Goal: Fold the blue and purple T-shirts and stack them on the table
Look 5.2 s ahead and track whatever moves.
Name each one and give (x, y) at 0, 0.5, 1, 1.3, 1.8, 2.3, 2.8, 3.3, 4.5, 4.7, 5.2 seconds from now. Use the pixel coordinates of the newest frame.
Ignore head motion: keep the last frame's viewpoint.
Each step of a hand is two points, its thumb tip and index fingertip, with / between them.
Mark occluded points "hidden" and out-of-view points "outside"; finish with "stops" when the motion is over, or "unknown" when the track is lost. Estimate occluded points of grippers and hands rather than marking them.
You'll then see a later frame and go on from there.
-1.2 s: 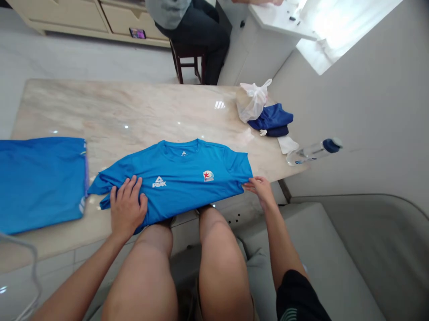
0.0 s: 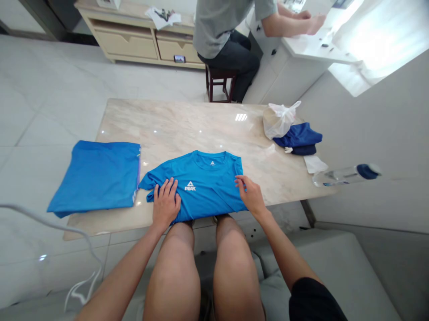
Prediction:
bright blue T-shirt with white print: (204, 187) (204, 183) (205, 180) (209, 182) (217, 181) (212, 180) stops
left hand: (176, 195)/(177, 180) (179, 175)/(179, 162) (180, 177)/(179, 164) (162, 174)/(158, 166) (191, 188)/(196, 174) (196, 176)/(192, 174) (207, 170)/(205, 170) (207, 174)/(204, 171) (186, 151)/(187, 148) (183, 149)/(185, 149) (205, 167)/(205, 165)
right hand: (235, 183)/(229, 179) (229, 171)/(233, 159) (241, 171)/(244, 162) (259, 180)/(261, 172) stops

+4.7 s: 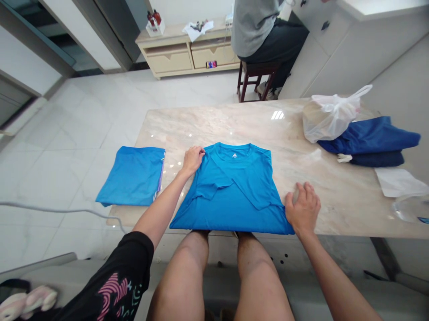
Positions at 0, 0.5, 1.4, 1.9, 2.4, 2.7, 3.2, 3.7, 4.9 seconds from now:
bright blue T-shirt with white print: (234, 189) (233, 188) (230, 189) (230, 189) (231, 152) (230, 156) (228, 164) (230, 168) (216, 231)
left hand: (203, 153)/(205, 154) (224, 174)/(224, 172) (199, 154)/(197, 148) (205, 154)/(200, 153) (193, 92)/(188, 102) (192, 139)/(189, 138) (193, 184)/(190, 178) (186, 199)/(186, 199) outside/(199, 319)
right hand: (289, 195)/(297, 183) (289, 194)/(297, 183) (280, 162)/(281, 160) (263, 156)/(271, 155) (281, 83)/(285, 85) (280, 145)/(277, 145) (272, 188)/(275, 181) (285, 206)/(281, 210) outside

